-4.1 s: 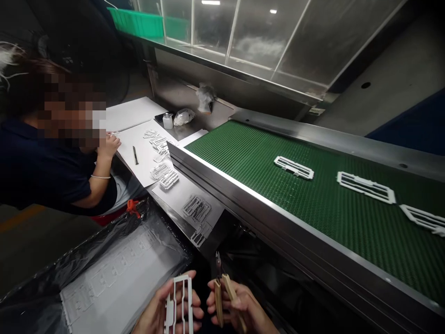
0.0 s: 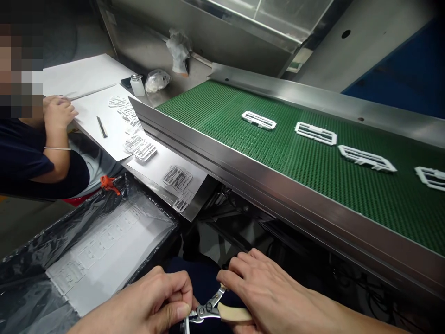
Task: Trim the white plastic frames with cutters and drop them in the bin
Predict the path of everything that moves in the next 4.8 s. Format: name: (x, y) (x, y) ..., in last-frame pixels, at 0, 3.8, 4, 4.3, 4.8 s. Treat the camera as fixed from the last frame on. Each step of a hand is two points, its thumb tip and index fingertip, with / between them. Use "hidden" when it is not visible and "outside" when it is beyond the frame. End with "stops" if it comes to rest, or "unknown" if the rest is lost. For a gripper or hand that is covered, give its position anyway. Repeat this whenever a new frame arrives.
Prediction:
cutters with beige handles: (218, 309) (220, 279) (223, 260) (217, 280) (206, 280)
white plastic frame: (187, 326) hidden (185, 292) (187, 273) (189, 267)
right hand: (239, 330)/(221, 292) (231, 285)/(230, 284) (224, 268)/(230, 278) (213, 296)/(213, 273) (202, 291)/(204, 266)

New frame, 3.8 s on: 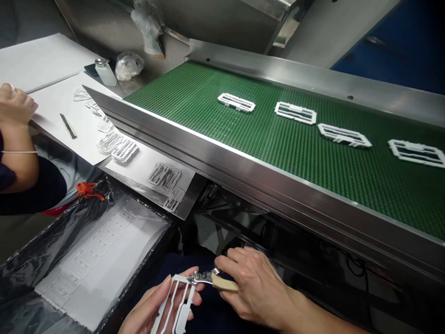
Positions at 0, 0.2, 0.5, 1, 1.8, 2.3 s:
cutters with beige handles: (216, 279) (217, 260) (212, 282) (201, 284) (201, 278) (204, 273)
white plastic frame: hidden (177, 304) (178, 283) (181, 276) (178, 273) (185, 268)
right hand: (227, 284)/(226, 283) (219, 269)/(226, 278) (209, 301)/(208, 274) (196, 298)/(198, 268) (195, 284)/(212, 298) (202, 280)/(206, 273)

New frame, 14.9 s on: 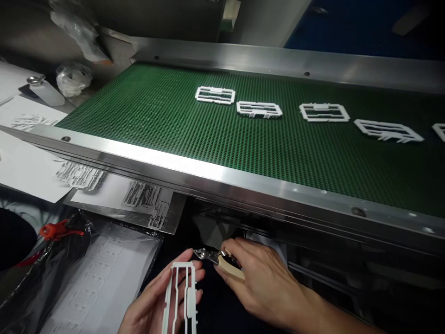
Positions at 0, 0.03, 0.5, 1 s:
cutters with beige handles: (220, 261) (220, 260) (212, 287) (211, 288)
white plastic frame: hidden hidden (184, 276) (187, 288)
right hand: (222, 266)/(224, 263) (220, 268)/(223, 264) (206, 305)/(211, 290) (209, 305)/(209, 281)

